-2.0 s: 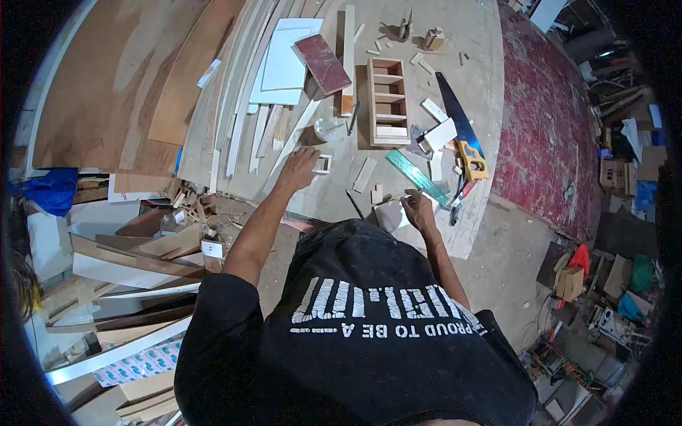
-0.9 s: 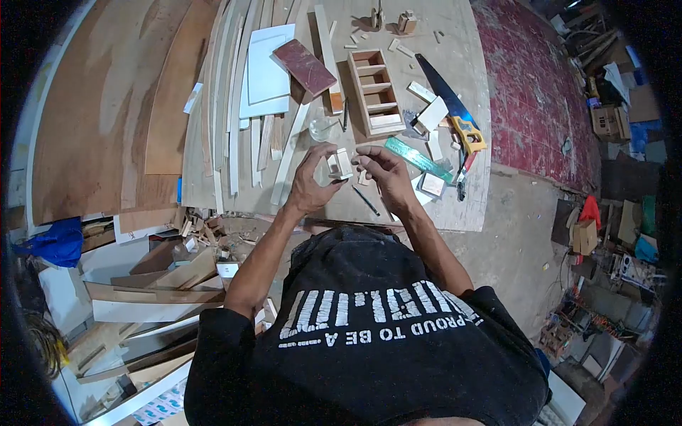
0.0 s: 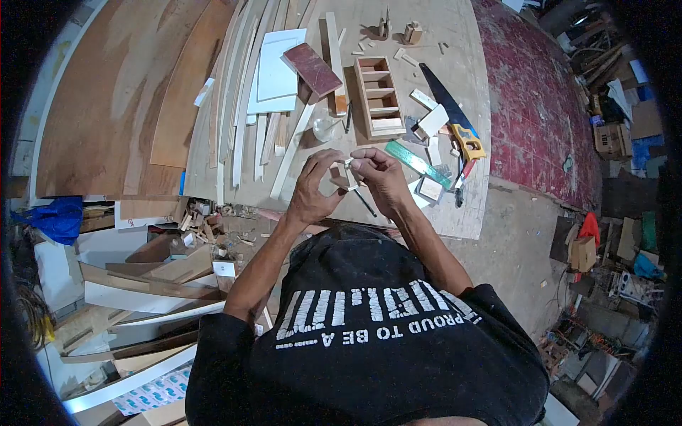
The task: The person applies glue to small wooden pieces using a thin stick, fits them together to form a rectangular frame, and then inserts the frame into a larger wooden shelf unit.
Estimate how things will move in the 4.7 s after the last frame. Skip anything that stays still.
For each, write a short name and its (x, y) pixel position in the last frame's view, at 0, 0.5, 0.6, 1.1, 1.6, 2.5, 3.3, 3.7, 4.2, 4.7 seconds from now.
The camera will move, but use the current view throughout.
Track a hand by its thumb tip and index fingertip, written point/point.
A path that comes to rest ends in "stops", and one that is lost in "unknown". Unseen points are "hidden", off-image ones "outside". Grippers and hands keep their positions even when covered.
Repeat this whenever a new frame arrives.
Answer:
small rectangular wooden frame: (342, 176) (345, 178) (344, 178) (337, 172) (332, 172) (329, 171) (320, 179) stops
tiny thin wooden stick: (348, 162) (350, 164) (350, 164) (352, 166) hidden hidden hidden (344, 185) (328, 179) (323, 176)
left hand: (343, 189)/(342, 155) (345, 192)/(343, 159) (345, 192)/(342, 158) (343, 190)/(332, 154) (348, 194)/(329, 152) (342, 189)/(327, 157) (318, 191)/(317, 168) stops
right hand: (354, 162)/(352, 156) (355, 166)/(354, 160) (355, 167)/(353, 161) (361, 166)/(352, 158) (337, 198)/(336, 160) (355, 200)/(353, 175) (368, 196)/(371, 187) (343, 186)/(345, 182) (326, 181)/(327, 178) (324, 182)/(325, 179)

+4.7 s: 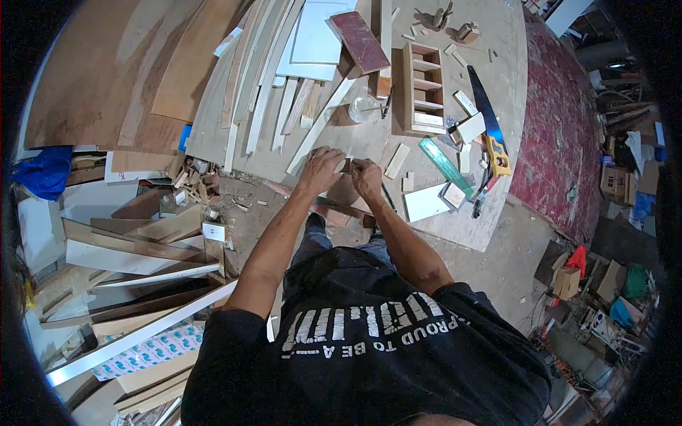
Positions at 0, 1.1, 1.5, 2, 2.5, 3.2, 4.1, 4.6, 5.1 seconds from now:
flat rectangular wood piece: (396, 161) (396, 161) (396, 161) (396, 161) (396, 161) (400, 155) (353, 163) (353, 164) (367, 163)
left hand: (338, 175)/(344, 154) (333, 170)/(343, 155) (332, 171)/(343, 155) (338, 176)/(342, 155) (338, 176)/(343, 155) (345, 179)/(350, 155) (344, 173)/(346, 162) (347, 165)/(345, 167) (350, 168)/(346, 166)
right hand: (350, 166)/(351, 164) (347, 159)/(353, 161) (346, 163)/(355, 166) (352, 164)/(357, 166) (355, 165)/(358, 163) (381, 170)/(390, 167) (354, 171)/(356, 168) (355, 170)/(357, 165) (363, 174)/(370, 167)

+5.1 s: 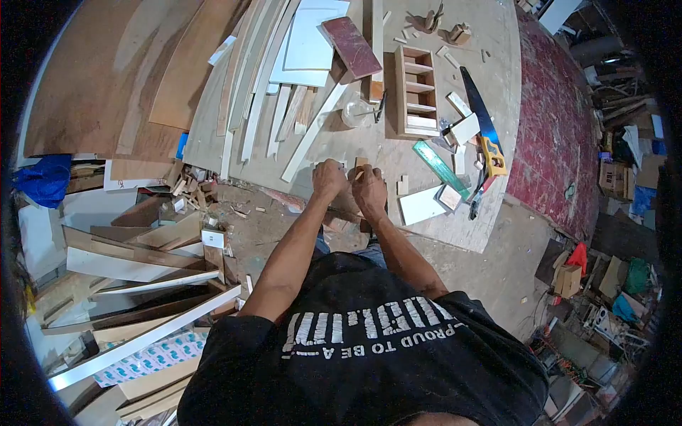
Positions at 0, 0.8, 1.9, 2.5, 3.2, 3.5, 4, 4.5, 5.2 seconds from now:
flat rectangular wood piece: (361, 167) (347, 166) (346, 166) (346, 165) (345, 166) (347, 166) (373, 165) (398, 184) (382, 184)
left hand: (344, 173)/(340, 171) (342, 169)/(341, 169) (335, 180)/(340, 162) (337, 180)/(340, 161) (338, 181)/(341, 173) (336, 180)/(340, 174) (340, 180)/(333, 152) (342, 176)/(316, 150) (323, 184)/(331, 164)
right hand: (358, 178)/(364, 172) (348, 179)/(349, 170) (348, 175)/(351, 168) (346, 174)/(348, 173) (347, 172)/(346, 171) (346, 172)/(347, 172) (373, 171)/(376, 172) (399, 191)/(401, 194) (384, 193)/(386, 192)

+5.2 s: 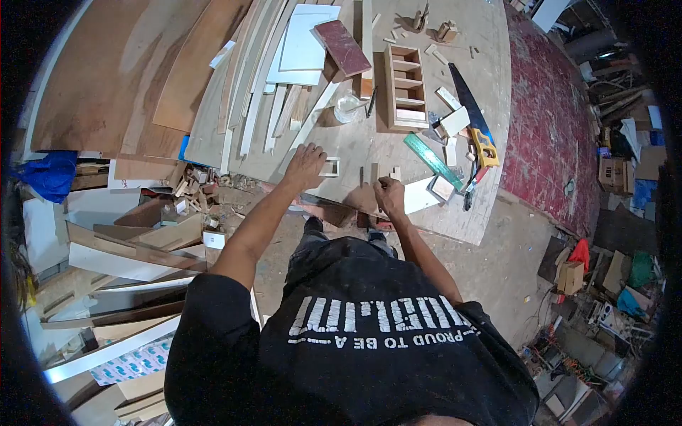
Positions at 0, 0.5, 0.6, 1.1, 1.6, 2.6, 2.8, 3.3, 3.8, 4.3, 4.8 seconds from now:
flat rectangular wood piece: (374, 175) (341, 159) (340, 161) (339, 161) (339, 160) (338, 161) (339, 161) (339, 161) (339, 165) (341, 173) (339, 172)
left hand: (317, 176)/(325, 157) (325, 180)/(332, 157) (324, 180)/(333, 161) (326, 179)/(334, 169) (327, 177)/(336, 167) (326, 177)/(337, 167) (327, 180)/(337, 169) (326, 179)/(335, 168) (324, 176)/(326, 162) (327, 179)/(328, 156) (327, 180)/(332, 162)
right hand: (376, 182)/(378, 182) (343, 165)/(348, 170) (341, 167)/(346, 171) (341, 169)/(345, 170) (341, 169)/(345, 170) (341, 168)/(345, 172) (341, 167)/(345, 171) (340, 168)/(345, 172) (346, 172)/(344, 170) (345, 184)/(346, 178) (342, 177)/(344, 172)

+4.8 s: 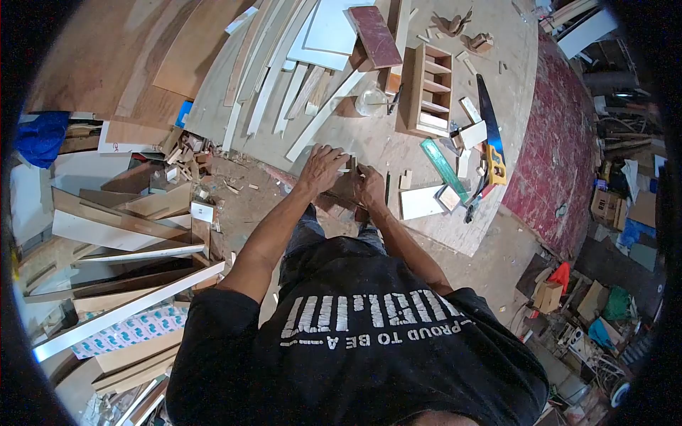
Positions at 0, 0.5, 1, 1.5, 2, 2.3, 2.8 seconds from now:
flat rectangular wood piece: (355, 170) (356, 170) (356, 170) (383, 159) (360, 152) stops
left hand: (338, 173)/(346, 156) (338, 174)/(345, 160) (337, 172)/(348, 163) (336, 177)/(346, 150) (322, 178)/(322, 150) (321, 174)/(324, 150) (322, 173)/(325, 154)
right hand: (355, 173)/(356, 168) (355, 174)/(358, 164) (354, 170)/(356, 167) (377, 155)/(383, 150) (350, 176)/(350, 146) (349, 173)/(347, 150) (349, 170)/(344, 151)

